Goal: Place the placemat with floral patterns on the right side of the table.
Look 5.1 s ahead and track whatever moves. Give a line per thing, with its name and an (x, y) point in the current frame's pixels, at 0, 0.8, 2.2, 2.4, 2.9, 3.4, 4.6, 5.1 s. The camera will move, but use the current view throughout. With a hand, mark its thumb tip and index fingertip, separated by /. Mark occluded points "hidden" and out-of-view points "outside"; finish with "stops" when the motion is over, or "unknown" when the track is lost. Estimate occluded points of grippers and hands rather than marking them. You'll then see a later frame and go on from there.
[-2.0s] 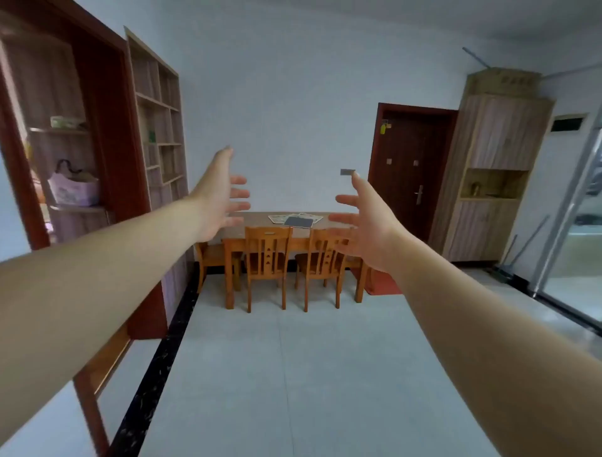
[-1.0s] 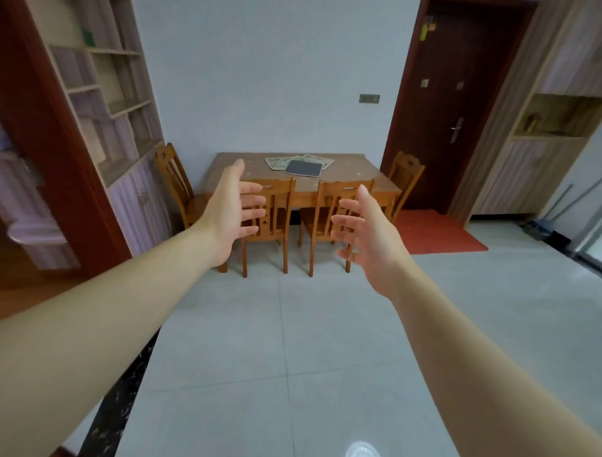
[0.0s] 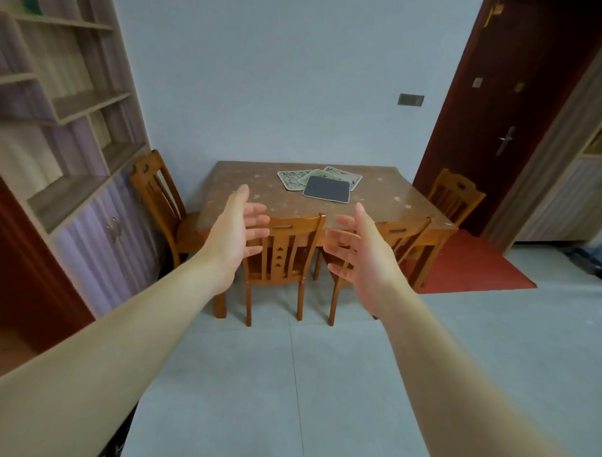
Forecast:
left hand: (244, 186)/(270, 204) (287, 132)/(300, 147) (368, 148)/(374, 154) (362, 158)/(366, 163) (358, 167)/(362, 172) (357, 179)/(358, 186) (352, 188)/(354, 187) (354, 186)/(355, 186)
right hand: (356, 206)/(333, 218) (340, 144)/(329, 153) (407, 144)/(399, 149) (393, 149)/(387, 155) (376, 160)/(372, 166) (373, 172)/(368, 177) (358, 178)/(357, 180) (360, 176)/(360, 177)

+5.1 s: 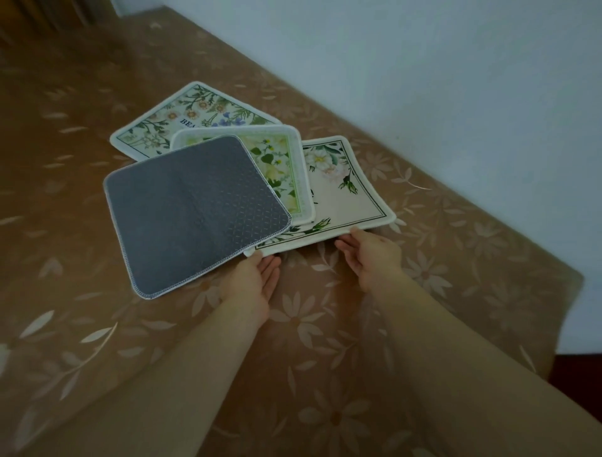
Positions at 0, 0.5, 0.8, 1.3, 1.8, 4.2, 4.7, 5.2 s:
white rose placemat with cursive Beautiful lettering: (318, 195) (346, 225) (361, 265) (375, 293) (383, 330) (422, 408) outside (429, 440)
left hand: (264, 252)/(268, 252) (302, 291)/(305, 292) (315, 343)/(316, 344) (335, 380)/(330, 387) (318, 400)/(319, 395) (323, 453)/(315, 437) outside outside
right hand: (348, 228)/(347, 231) (395, 260)/(393, 262) (408, 315)/(403, 315) (392, 377)/(389, 346) (391, 425)/(386, 417) (510, 408)/(505, 401) (500, 394)/(489, 392) (476, 353)/(462, 345)

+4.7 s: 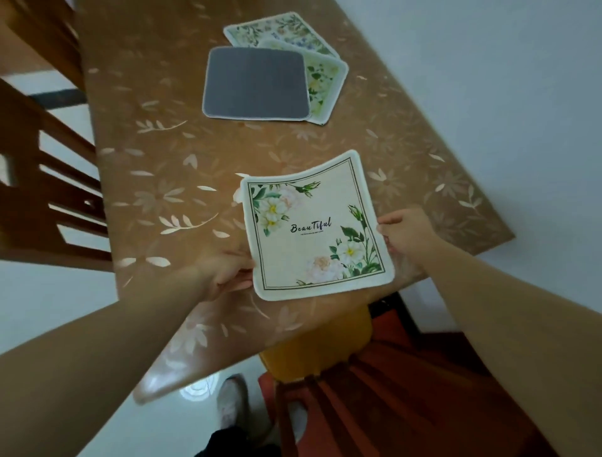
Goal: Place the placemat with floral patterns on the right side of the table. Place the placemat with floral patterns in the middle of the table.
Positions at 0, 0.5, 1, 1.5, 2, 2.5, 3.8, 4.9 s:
white rose placemat with cursive Beautiful lettering: (312, 228) (319, 226) (313, 230) (319, 235) stops
left hand: (254, 266)/(260, 262) (265, 274)/(262, 272) (263, 285)/(267, 285) (272, 294)/(279, 288) (275, 292)/(280, 294) (327, 257)/(298, 229) (98, 232)/(146, 254) (185, 92)/(195, 129)
right hand: (380, 231)/(375, 229) (384, 218)/(378, 213) (371, 221)/(367, 218) (377, 229)/(371, 226) (382, 229)/(378, 227) (332, 250)/(329, 213) (242, 257)/(239, 253) (237, 147)/(228, 152)

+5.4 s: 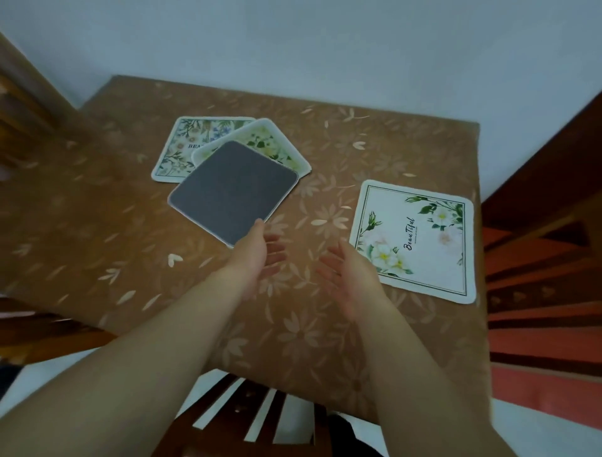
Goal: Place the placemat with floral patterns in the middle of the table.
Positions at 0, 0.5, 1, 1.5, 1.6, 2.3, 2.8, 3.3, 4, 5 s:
pink floral placemat with gray backing: (233, 190) (233, 190) (236, 189) (238, 187) (241, 187) (250, 212) (276, 222) (304, 190) (257, 203) (239, 258)
left hand: (258, 220)/(281, 238) (251, 205)/(260, 223) (257, 234)/(248, 230) (248, 232)/(248, 229) (242, 234)/(247, 229) (249, 261)/(259, 254) (291, 250)/(296, 240) (277, 199)/(285, 190) (232, 236)/(240, 238) (177, 284)/(180, 302)
right hand: (338, 241)/(321, 247) (321, 216)/(308, 226) (301, 227)/(288, 232) (292, 232)/(278, 237) (293, 230)/(279, 235) (325, 240)/(310, 245) (360, 262)/(341, 263) (352, 241)/(334, 236) (281, 240)/(273, 241) (308, 290)/(303, 291)

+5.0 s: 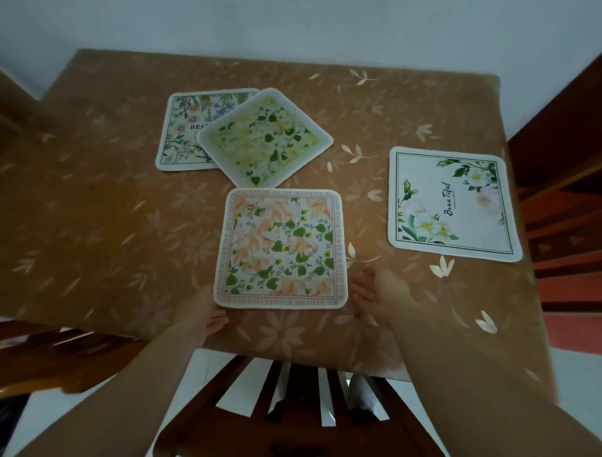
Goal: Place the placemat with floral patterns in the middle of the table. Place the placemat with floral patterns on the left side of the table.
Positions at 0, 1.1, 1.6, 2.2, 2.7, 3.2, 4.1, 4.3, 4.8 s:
pink floral placemat with gray backing: (283, 246) (307, 266) (310, 271) (314, 278) (319, 275) stops
left hand: (220, 282)/(224, 299) (231, 234)/(255, 258) unknown

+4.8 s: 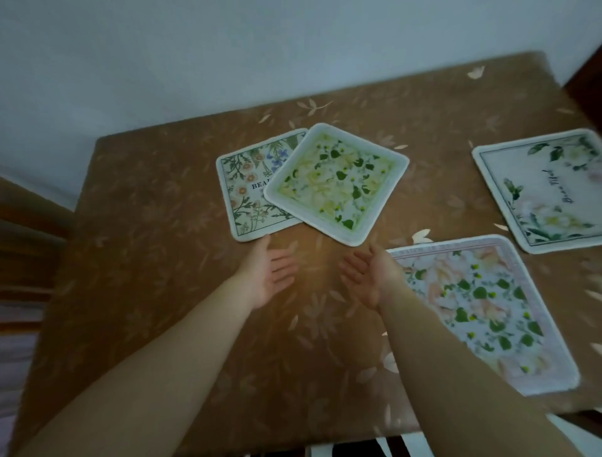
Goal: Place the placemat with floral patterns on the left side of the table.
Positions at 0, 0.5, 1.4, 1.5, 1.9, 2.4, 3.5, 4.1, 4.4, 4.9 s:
yellow-green floral placemat: (337, 181) (337, 181) (333, 186) (330, 193) (304, 228) (240, 291) (231, 321) (215, 343) (216, 342) (209, 349)
left hand: (269, 236)/(295, 253) (297, 219)/(314, 230) (313, 227)/(314, 232) (310, 236)/(311, 241) (290, 277)/(291, 281) (232, 359)/(237, 366) (134, 326)/(157, 339) (110, 351)/(142, 371) (112, 348)/(148, 368) (112, 355)/(144, 372)
right hand: (365, 243)/(348, 253) (377, 246)/(354, 248) (357, 247)/(350, 253) (356, 255)/(348, 261) (344, 290)/(336, 297) (290, 359)/(284, 368) (290, 311)/(291, 306) (279, 337)/(271, 344) (284, 335)/(272, 343) (273, 343)/(261, 355)

